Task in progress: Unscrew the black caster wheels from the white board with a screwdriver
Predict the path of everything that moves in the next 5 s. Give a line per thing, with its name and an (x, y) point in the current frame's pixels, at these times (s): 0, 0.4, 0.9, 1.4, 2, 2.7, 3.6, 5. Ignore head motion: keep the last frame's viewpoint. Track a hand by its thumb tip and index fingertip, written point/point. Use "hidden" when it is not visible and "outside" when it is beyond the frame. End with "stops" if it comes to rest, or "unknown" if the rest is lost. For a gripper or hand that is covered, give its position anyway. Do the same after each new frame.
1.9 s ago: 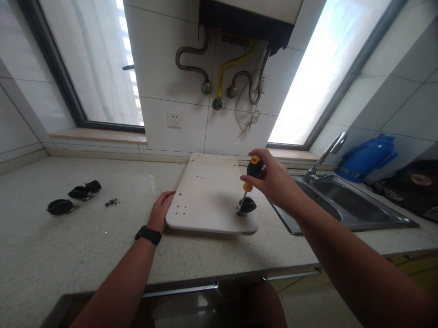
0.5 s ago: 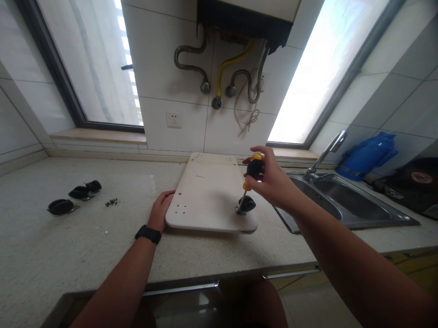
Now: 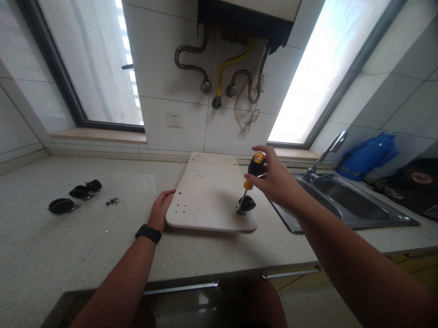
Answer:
yellow and black screwdriver: (250, 181) (251, 181) (257, 181) (269, 216) (257, 240) (255, 243) (259, 245) (268, 259)
small dark screw: hidden hidden (232, 212) (224, 221) (219, 246) (218, 254) (110, 204) hidden
left hand: (174, 194)/(176, 193) (174, 194)/(177, 193) (174, 194)/(177, 193) (165, 191)/(167, 188) (212, 258)/(213, 248) (217, 258)/(217, 258) (114, 209)/(110, 209) (166, 215)/(167, 214)
right hand: (246, 176)/(251, 151) (250, 176)/(249, 152) (257, 175)/(265, 152) (283, 211)/(293, 205) (268, 234)/(273, 229) (266, 236)/(270, 230) (265, 234)/(268, 227) (264, 234)/(264, 226)

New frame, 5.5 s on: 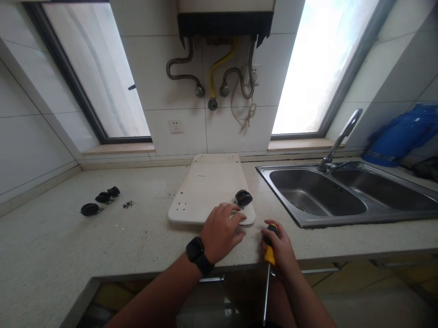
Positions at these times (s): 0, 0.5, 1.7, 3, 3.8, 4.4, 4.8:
yellow and black screwdriver: (270, 258) (270, 259) (259, 215) (312, 253) (227, 193) (206, 186) (202, 187)
white board: (214, 189) (213, 190) (206, 204) (236, 201) stops
black caster wheel: (243, 198) (241, 201) (191, 232) (194, 220) (190, 217) (187, 219) (186, 221)
left hand: (241, 231)/(244, 220) (237, 230)/(244, 220) (160, 246)/(153, 232) (185, 228)/(193, 209) (181, 228)/(188, 206) (179, 229)/(182, 211) (177, 232)/(178, 215)
right hand: (263, 228)/(266, 222) (265, 229)/(269, 223) (254, 194)/(255, 198) (310, 241)/(311, 227) (227, 176)/(244, 162) (205, 173)/(217, 158) (202, 172)/(212, 158)

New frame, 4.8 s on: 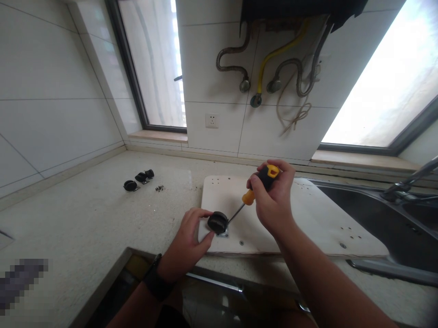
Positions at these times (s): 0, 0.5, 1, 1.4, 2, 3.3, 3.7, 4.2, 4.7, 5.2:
yellow and black screwdriver: (251, 194) (239, 194) (235, 197) (213, 194) (192, 182) (198, 178) stops
white board: (279, 217) (280, 217) (279, 219) (271, 227) (248, 226) (247, 221) stops
black caster wheel: (218, 222) (218, 223) (218, 223) (218, 223) (218, 223) (193, 208) stops
left hand: (209, 232)/(213, 216) (201, 224)/(196, 212) (209, 228)/(214, 214) (195, 222)/(203, 210) (187, 212)/(197, 204) (204, 198)/(205, 201) (204, 199)/(201, 202) (207, 202)/(204, 202) (205, 201)/(202, 202) (203, 200)/(202, 200)
right hand: (253, 177)/(268, 164) (239, 180)/(243, 162) (225, 187)/(240, 168) (200, 183)/(215, 168) (178, 176)/(189, 168) (190, 174)/(194, 163) (184, 171)/(195, 167) (202, 175)/(184, 171) (188, 176)/(202, 168) (190, 174)/(197, 164)

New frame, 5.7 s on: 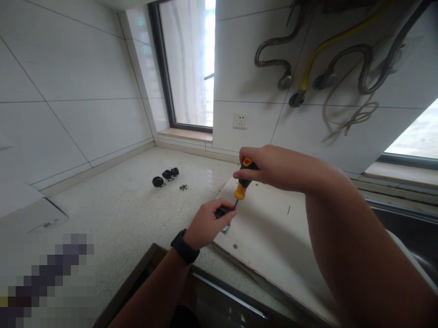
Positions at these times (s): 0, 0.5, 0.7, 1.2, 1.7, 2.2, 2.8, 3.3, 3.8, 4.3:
right hand: (234, 177)/(246, 173) (231, 185)/(240, 175) (227, 183)/(246, 178) (226, 175)/(237, 169) (242, 188)/(238, 183) (231, 190)/(237, 169) (237, 190)/(241, 167) (238, 192)/(225, 170) (245, 186)/(227, 166) (235, 188)/(233, 167)

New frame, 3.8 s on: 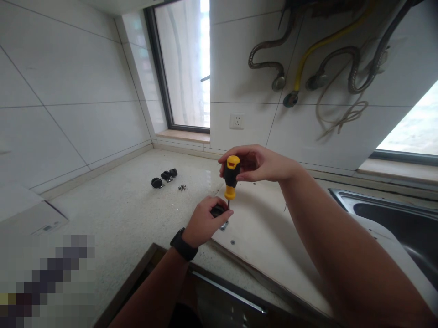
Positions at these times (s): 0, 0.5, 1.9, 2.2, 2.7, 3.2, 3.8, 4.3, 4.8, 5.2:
right hand: (238, 183)/(221, 164) (229, 185)/(227, 166) (231, 190)/(223, 169) (234, 184)/(223, 169) (240, 189)/(227, 173) (236, 188)/(226, 170) (224, 179)/(228, 170) (229, 188)/(227, 173) (225, 182)/(222, 168) (236, 191)/(219, 171)

